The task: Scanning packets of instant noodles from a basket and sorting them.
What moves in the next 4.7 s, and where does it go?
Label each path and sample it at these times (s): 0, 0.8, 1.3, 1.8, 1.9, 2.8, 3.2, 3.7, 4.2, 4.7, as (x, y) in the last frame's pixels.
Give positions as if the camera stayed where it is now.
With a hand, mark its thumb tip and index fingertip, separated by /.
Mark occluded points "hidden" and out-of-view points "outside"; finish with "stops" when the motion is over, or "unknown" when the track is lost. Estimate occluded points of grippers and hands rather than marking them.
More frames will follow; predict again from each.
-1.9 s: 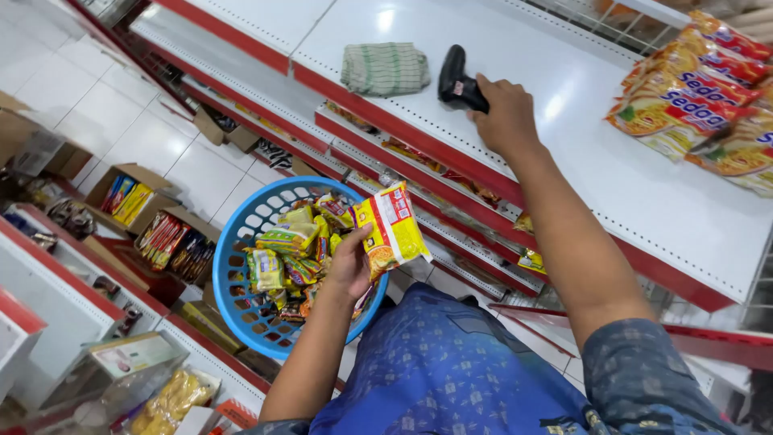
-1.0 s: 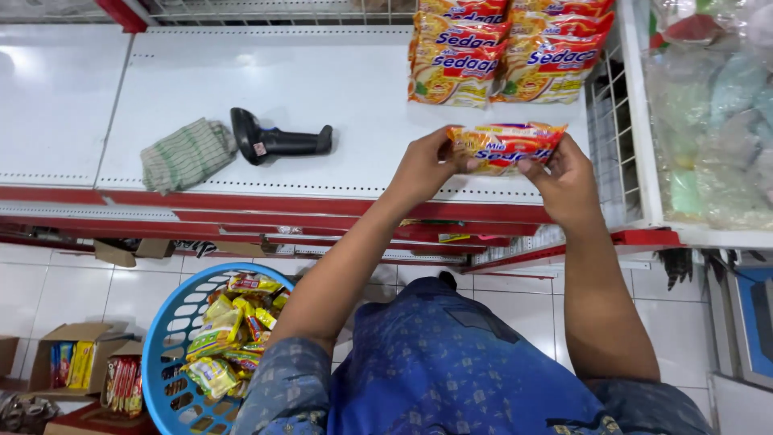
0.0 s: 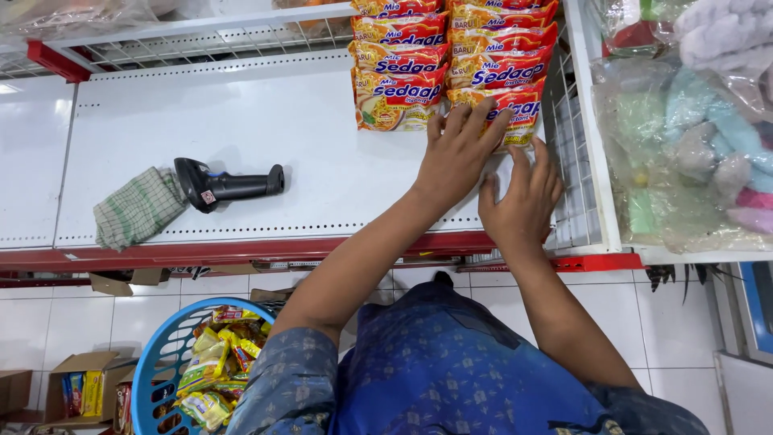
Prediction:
green checked cloth: (139, 207) (139, 207) (139, 207) (139, 207) (139, 207) (176, 252) (206, 396) (281, 362) (283, 323) (230, 361)
orange Mie Sedaap noodle packet: hidden hidden hidden outside outside outside (257, 399) (250, 380) (201, 424) (263, 371)
left hand: (492, 147)/(508, 110) (488, 141)/(506, 113) (368, 281)/(360, 262) (266, 416)/(261, 413) (268, 427)/(258, 430) outside/(225, 420) (237, 387)/(252, 362) (235, 388)/(253, 359) (192, 421)/(230, 372) (257, 359)/(267, 341)
right hand: (491, 179)/(515, 145) (485, 174)/(507, 150) (374, 287)/(374, 276) (263, 410)/(258, 407) (263, 425)/(253, 426) (193, 274)/(157, 236) (229, 387)/(190, 374) (289, 388)/(284, 374) (274, 328)/(276, 310) (249, 368)/(214, 356)

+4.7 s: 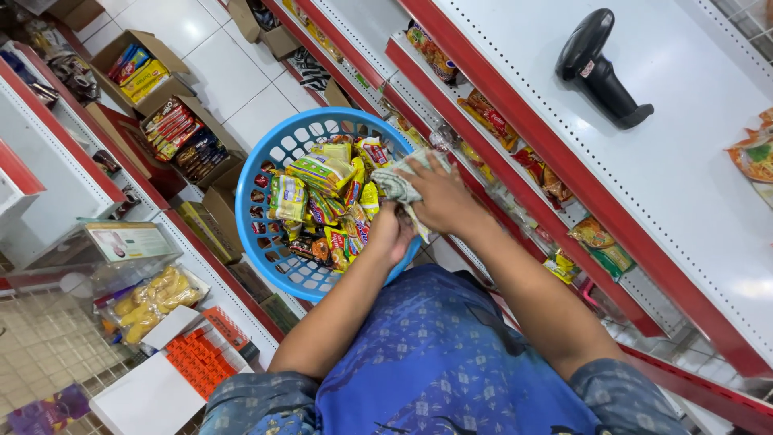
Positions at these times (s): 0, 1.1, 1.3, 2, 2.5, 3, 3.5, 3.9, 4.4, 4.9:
black barcode scanner: (598, 73) (598, 73) (587, 50) (469, 187) (566, 65) (607, 74) stops
green checked cloth: (407, 181) (517, 4) stops
orange Mie Sedaap noodle packet: (405, 211) (363, 178) (378, 180) (381, 167) (417, 185) (547, 199) outside outside outside outside
left hand: (396, 196)/(411, 190) (360, 182)/(387, 179) (364, 176)/(387, 172) (370, 160)/(385, 152) (388, 158)/(436, 158) (491, 176)/(538, 148) (743, 173)/(753, 134) outside/(769, 101) outside (682, 152)/(675, 135)
right hand: (418, 202)/(398, 165) (550, 71)/(628, 6) (576, 83)/(611, 36) (476, 208)/(474, 190) (553, 96)/(582, 53) (628, 260)/(630, 171) outside outside outside (755, 210)/(748, 208)

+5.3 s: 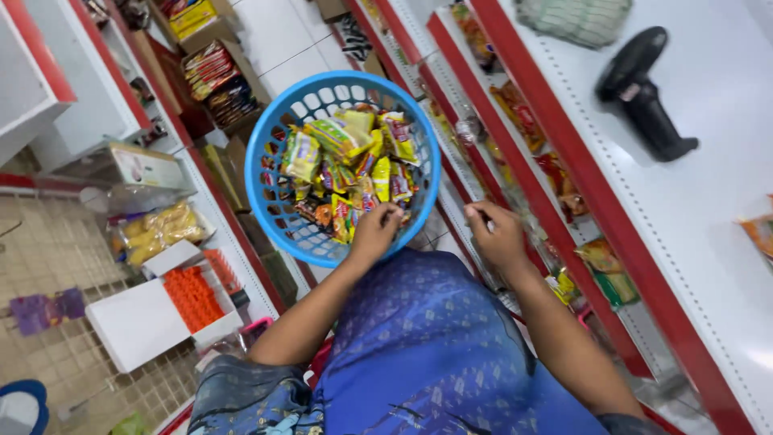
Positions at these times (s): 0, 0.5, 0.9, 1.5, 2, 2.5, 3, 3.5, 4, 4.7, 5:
black barcode scanner: (641, 97) (641, 97) (641, 97) (641, 97) (641, 97) (641, 97) (641, 97) (641, 97) (621, 97) (476, 157) (455, 171)
green checked cloth: (572, 18) (572, 18) (572, 18) (374, 193) (417, 223) (376, 147) (385, 227) (545, 4) outside stops
orange Mie Sedaap noodle packet: (366, 196) (363, 205) (342, 214) (396, 232) (355, 199) (387, 212) (369, 202) (381, 182) (354, 168) (385, 159) (351, 137)
left hand: (404, 215)/(401, 214) (387, 218)/(350, 200) (346, 223)/(335, 196) (376, 204)/(403, 202) (328, 197)/(357, 182) (373, 190)/(375, 172) (336, 195)/(358, 187) (363, 164)/(385, 165) (332, 155)/(372, 157) (367, 165)/(397, 155) (337, 149)/(364, 134)
right hand: (472, 208)/(470, 206) (396, 202)/(402, 198) (527, 57)/(558, 18) (395, 204)/(374, 170) (414, 229)/(406, 212) (403, 162)/(388, 128) (414, 242)/(386, 222) (505, 50)/(535, 9) (593, 132)/(673, 79) (442, 168)/(458, 151) (446, 190)/(451, 173)

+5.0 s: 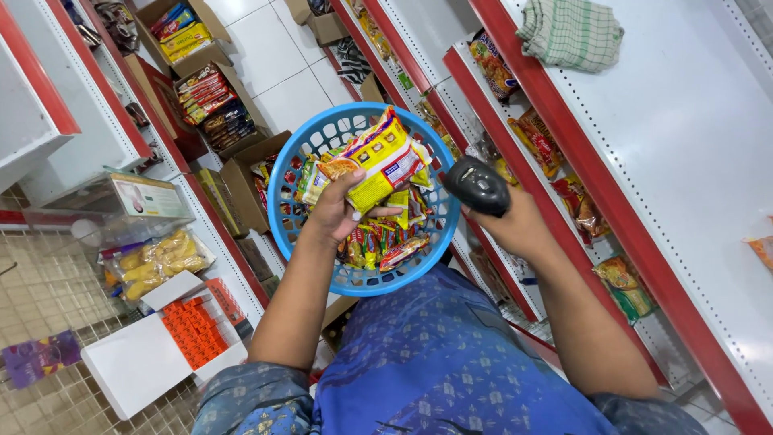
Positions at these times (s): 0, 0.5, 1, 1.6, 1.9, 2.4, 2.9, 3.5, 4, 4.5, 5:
black barcode scanner: (478, 188) (590, 144) (629, 84) (658, 120) stops
green checked cloth: (570, 31) (570, 31) (570, 31) (570, 31) (570, 31) (570, 31) (570, 31) (570, 31) (570, 31) (517, 70) (405, 225)
orange Mie Sedaap noodle packet: (374, 161) (405, 159) (480, 200) outside outside outside outside stops
orange Mie Sedaap noodle packet: (403, 251) (403, 251) (403, 251) (403, 251) (403, 251) (403, 251) (403, 251) (403, 251) (396, 240) (380, 220) (398, 211)
left hand: (360, 173)/(384, 157) (332, 169)/(411, 146) (479, 214)/(498, 157) outside outside outside (719, 307)/(735, 292) (389, 247)/(381, 241) (397, 255)/(392, 236) (378, 219)/(378, 209) (367, 201)/(409, 199)
right hand: (469, 208)/(474, 191) (559, 177)/(577, 153) (599, 112)/(652, 70) outside outside outside (745, 327)/(756, 327) (425, 242)/(417, 234) (430, 190)/(421, 185) (521, 93)/(531, 54) (424, 247)/(399, 214)

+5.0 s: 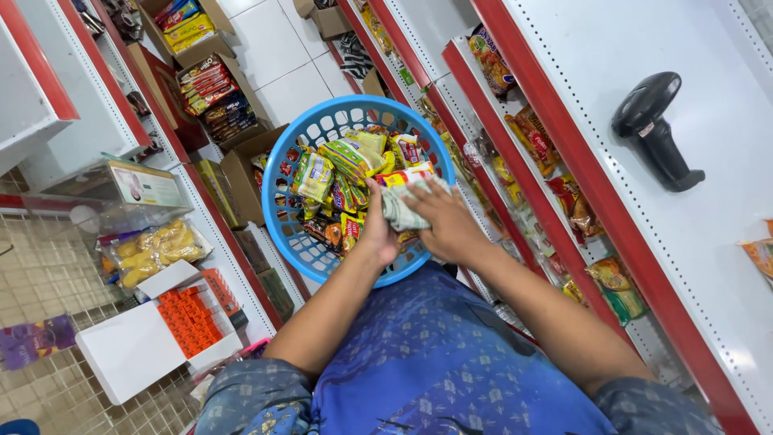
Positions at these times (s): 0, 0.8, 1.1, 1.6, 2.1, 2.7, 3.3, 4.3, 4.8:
black barcode scanner: (653, 130) (653, 130) (653, 130) (653, 130) (636, 107) (474, 193) (641, 71) (657, 101) (657, 101)
green checked cloth: (408, 205) (417, 187) (434, 187) (561, 10) stops
orange Mie Sedaap noodle packet: (405, 187) (405, 204) (359, 180) (352, 160) (355, 167) (410, 168) (479, 216) outside outside
left hand: (370, 180)/(412, 181) (410, 176)/(429, 172) (355, 170)/(381, 167) (334, 157)/(346, 146) (343, 152)/(342, 138) (394, 148)/(385, 138) (428, 189)/(446, 175) outside outside
right hand: (425, 229)/(402, 195) (426, 218)/(425, 178) (446, 203)/(441, 201) (521, 55)/(560, 1) (613, 143)/(682, 91) (492, 221)/(490, 194) (614, 104)/(657, 72) outside (772, 288)/outside

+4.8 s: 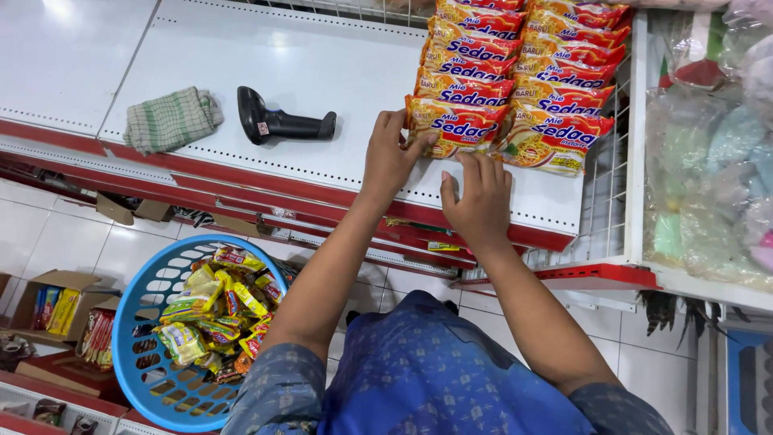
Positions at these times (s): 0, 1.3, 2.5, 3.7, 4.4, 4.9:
green checked cloth: (173, 120) (173, 120) (173, 120) (173, 120) (175, 283) (229, 281)
orange Mie Sedaap noodle packet: (100, 312) (100, 312) (181, 282) (119, 359) (140, 351) (125, 339)
left hand: (436, 137)/(413, 115) (251, 364)/(241, 357) (257, 261)/(244, 264) (193, 326)/(222, 304) (211, 321)/(231, 304) (178, 319)/(198, 299)
right hand: (446, 176)/(459, 156) (254, 329)/(253, 326) (256, 333)/(259, 329) (191, 167)/(177, 145) (202, 275)/(175, 272) (245, 289)/(238, 288)

